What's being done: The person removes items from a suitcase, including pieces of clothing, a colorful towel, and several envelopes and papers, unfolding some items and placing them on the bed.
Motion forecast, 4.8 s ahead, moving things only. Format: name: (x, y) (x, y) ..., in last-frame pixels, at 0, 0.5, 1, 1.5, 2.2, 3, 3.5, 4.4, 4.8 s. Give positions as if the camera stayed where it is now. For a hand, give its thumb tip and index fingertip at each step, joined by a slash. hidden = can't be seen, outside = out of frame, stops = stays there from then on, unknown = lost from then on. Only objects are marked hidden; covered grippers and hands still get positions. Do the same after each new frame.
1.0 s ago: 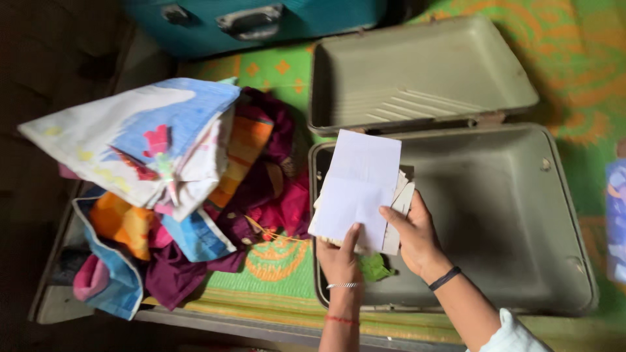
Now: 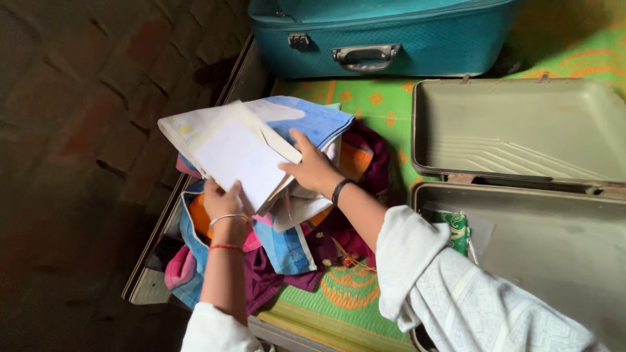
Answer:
stack of white papers and envelopes: (244, 158) (250, 163) (284, 163) stops
small green leaf-shaped piece: (444, 310) (444, 310) (444, 310) (444, 310) (447, 264) (342, 196) (340, 201) (337, 209) (337, 209)
green paisley-patterned envelope: (448, 235) (448, 235) (448, 235) (448, 235) (448, 235) (448, 235) (435, 255) (454, 220) (429, 234)
left hand: (237, 176)/(218, 164) (269, 178)/(220, 174) (435, 244)/(411, 225) (424, 268)/(405, 254) (439, 268)/(435, 273) (331, 211)/(315, 195) (332, 215)/(309, 214) (441, 248)/(441, 241) (395, 244)/(400, 247)
right hand: (280, 166)/(291, 127) (308, 193)/(307, 167) (439, 260)/(448, 249) (451, 287)/(450, 267) (460, 267)/(457, 260) (412, 243)/(412, 235) (426, 248)/(434, 234) (445, 265)/(452, 254) (459, 254)/(478, 236)

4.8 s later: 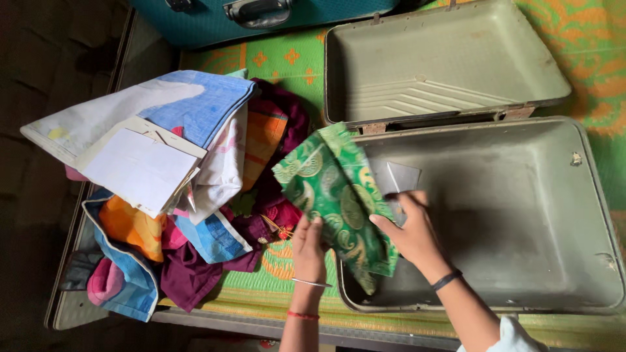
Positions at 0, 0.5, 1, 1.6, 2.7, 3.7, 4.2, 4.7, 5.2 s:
green paisley-patterned envelope: (337, 203) (233, 193) (150, 151) (145, 134) stops
clear plastic bag with colorful bits: (396, 184) (396, 184) (396, 184) (396, 184) (383, 175) (334, 192) (247, 176) (115, 160) (129, 151)
left hand: (318, 218)/(324, 220) (233, 221)/(212, 195) (125, 156)/(93, 155) (273, 150)/(240, 124) (379, 190)/(362, 176) (313, 215)/(320, 210) (240, 212)/(224, 187) (122, 187)/(88, 174) (190, 179)/(132, 161)
right hand: (378, 214)/(395, 192) (260, 260)/(248, 221) (188, 220)/(178, 170) (288, 178)/(284, 142) (412, 184)/(414, 178) (405, 223)/(415, 196) (305, 174)/(302, 157) (183, 141)/(175, 116) (224, 149)/(217, 133)

